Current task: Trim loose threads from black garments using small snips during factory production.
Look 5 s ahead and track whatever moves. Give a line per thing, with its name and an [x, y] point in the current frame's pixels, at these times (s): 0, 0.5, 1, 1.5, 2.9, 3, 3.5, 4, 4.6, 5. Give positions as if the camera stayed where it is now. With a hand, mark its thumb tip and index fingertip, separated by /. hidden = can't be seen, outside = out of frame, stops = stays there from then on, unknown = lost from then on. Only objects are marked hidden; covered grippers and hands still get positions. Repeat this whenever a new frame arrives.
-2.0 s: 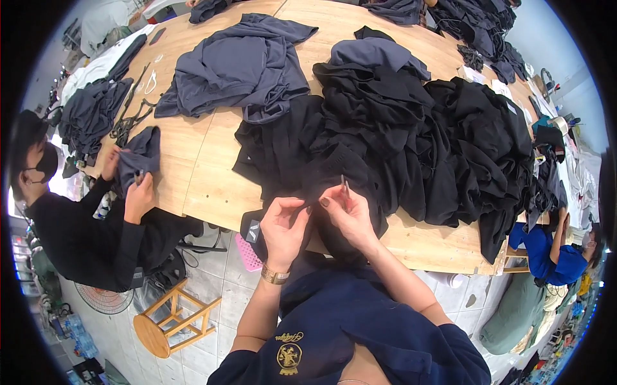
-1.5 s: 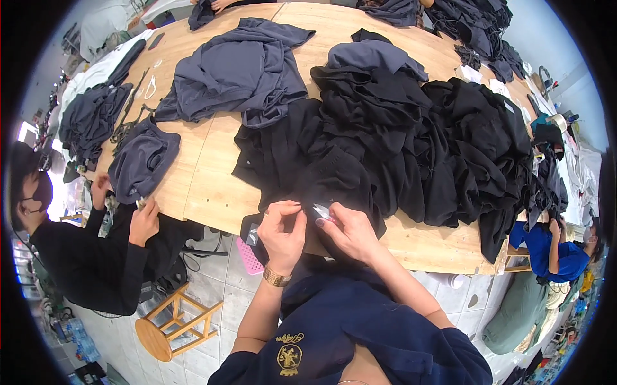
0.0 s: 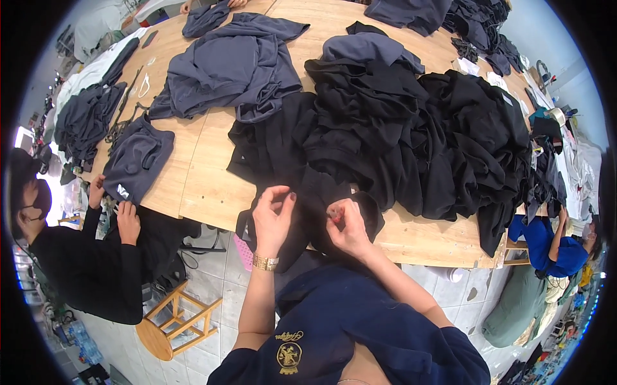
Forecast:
red-handled thread snips: [335, 216] [379, 195] [371, 197] [359, 196] [364, 198] [353, 204] [358, 208] [363, 197] [357, 209] [363, 218]
black garment with white label: [310, 210] [307, 214] [309, 217] [305, 207] [212, 70] stops
black garment: [270, 140] [270, 140] [270, 140] [270, 140] [289, 170] [290, 186] [292, 191] [294, 197] [294, 196] [293, 192]
left hand: [289, 196]/[284, 190] [260, 220]/[253, 218] [358, 259]/[350, 253] [342, 249]/[314, 219] [329, 218]/[326, 206] [333, 234]/[334, 221] [258, 186]/[283, 181] [263, 201]/[286, 190] [309, 207]/[320, 211] [310, 206]/[309, 204]
right hand: [332, 219]/[334, 211] [362, 201]/[371, 197] [353, 205]/[363, 202] [339, 208]/[355, 200] [344, 213]/[360, 204] [331, 221]/[348, 207] [333, 227]/[357, 212] [348, 209]/[355, 200] [339, 219]/[350, 211] [337, 227]/[352, 221]

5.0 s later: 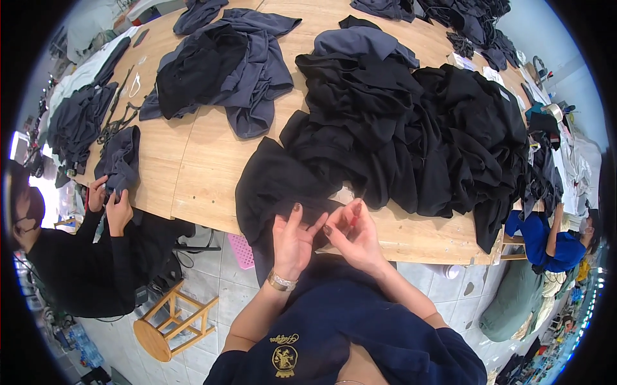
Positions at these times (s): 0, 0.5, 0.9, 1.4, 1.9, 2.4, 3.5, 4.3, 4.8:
red-handled thread snips: [354, 218] [325, 214] [334, 211] [349, 216] [326, 211] [326, 209] [326, 208] [325, 211] [328, 204]
left hand: [299, 205]/[298, 204] [302, 214]/[308, 211] [299, 210]/[303, 205] [301, 211]/[307, 208] [286, 208]/[294, 203] [288, 209]/[296, 204] [289, 208]/[296, 206] [287, 209]/[293, 208] [296, 213]/[296, 207]
right hand: [328, 227]/[343, 221] [325, 214]/[329, 205] [329, 214]/[330, 202] [331, 221]/[336, 209] [323, 223]/[338, 217] [324, 221]/[337, 216] [322, 219]/[334, 214] [322, 220]/[337, 219] [316, 211]/[326, 217]

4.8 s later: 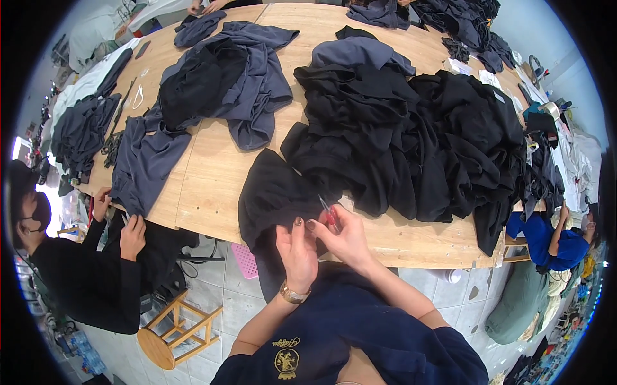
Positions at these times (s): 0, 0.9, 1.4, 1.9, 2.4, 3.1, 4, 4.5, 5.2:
red-handled thread snips: [329, 213] [336, 217] [328, 218] [336, 219] [331, 241] [326, 219] [320, 223] [323, 219] [356, 226]
left hand: [298, 222]/[298, 215] [293, 214]/[300, 208] [290, 216]/[296, 210] [299, 219]/[298, 212] [297, 218]/[298, 213] [299, 220]/[296, 212] [287, 217]/[296, 213] [297, 222]/[298, 214] [285, 213]/[292, 208]
right hand: [318, 219]/[327, 225] [329, 225]/[342, 223] [324, 227]/[341, 225] [324, 226]/[337, 220] [318, 255]/[322, 243] [324, 228]/[342, 223] [320, 232]/[332, 225] [311, 228]/[320, 226] [343, 228]/[350, 230]

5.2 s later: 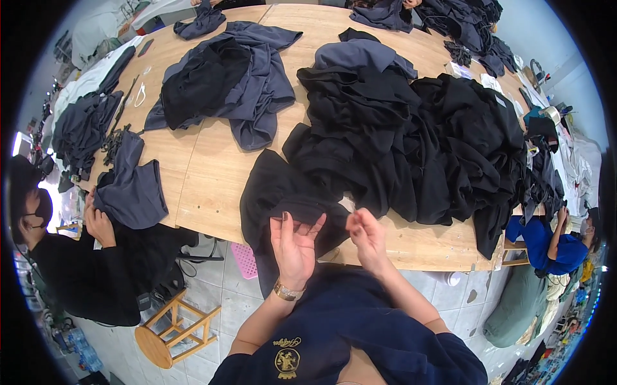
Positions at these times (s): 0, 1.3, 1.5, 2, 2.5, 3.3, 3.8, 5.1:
red-handled thread snips: [356, 227] [318, 233] [331, 215] [324, 222] [331, 221] [339, 212] stops
left hand: [286, 214]/[292, 209] [312, 226]/[302, 219] [314, 223]/[302, 216] [313, 225]/[298, 218] [307, 221]/[293, 215] [310, 223]/[293, 219] [308, 223]/[297, 220] [308, 222]/[292, 217]
right hand: [343, 229]/[350, 232] [327, 229]/[324, 215] [331, 216]/[330, 207] [329, 219]/[329, 209] [329, 230]/[338, 226] [329, 221]/[338, 218] [325, 214]/[325, 206] [326, 227]/[343, 222]

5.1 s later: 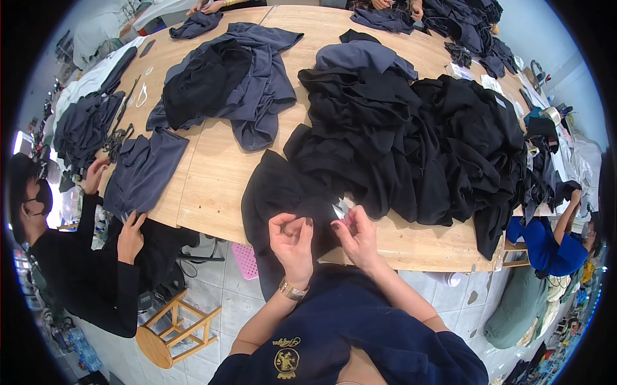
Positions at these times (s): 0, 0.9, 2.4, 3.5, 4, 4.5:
red-handled thread snips: [343, 213] [354, 186] [336, 218] [329, 247] [329, 214] [330, 214]
black garment: [285, 198] [297, 206] stops
left hand: [309, 222]/[292, 217] [309, 214]/[312, 226] [295, 211]/[299, 202] [308, 219]/[299, 199] [303, 222]/[297, 201] [311, 225]/[306, 202]
right hand: [326, 227]/[343, 222] [343, 215]/[350, 199] [321, 223]/[329, 213] [320, 246]/[331, 237] [325, 226]/[345, 221] [327, 225]/[346, 221]

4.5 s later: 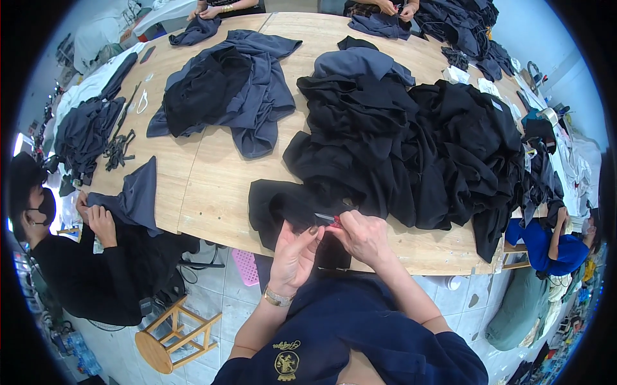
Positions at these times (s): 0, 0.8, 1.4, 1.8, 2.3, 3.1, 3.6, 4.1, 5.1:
red-handled thread snips: [330, 219] [334, 220] [329, 221] [331, 223] [330, 222] [331, 216] [334, 244] [327, 228] [331, 223]
left hand: [311, 231]/[306, 208] [317, 233]/[305, 208] [322, 236]/[308, 211] [309, 233]/[299, 209] [312, 234]/[302, 207] [302, 235]/[305, 207] [313, 232]/[304, 207] [305, 236]/[301, 208] [323, 244]/[309, 211]
right hand: [327, 231]/[346, 226] [333, 231]/[351, 229] [330, 232]/[348, 228] [330, 235]/[350, 231] [328, 233]/[346, 230] [320, 228]/[330, 229] [323, 248]/[330, 245] [326, 241]/[343, 235] [330, 232]/[346, 232]

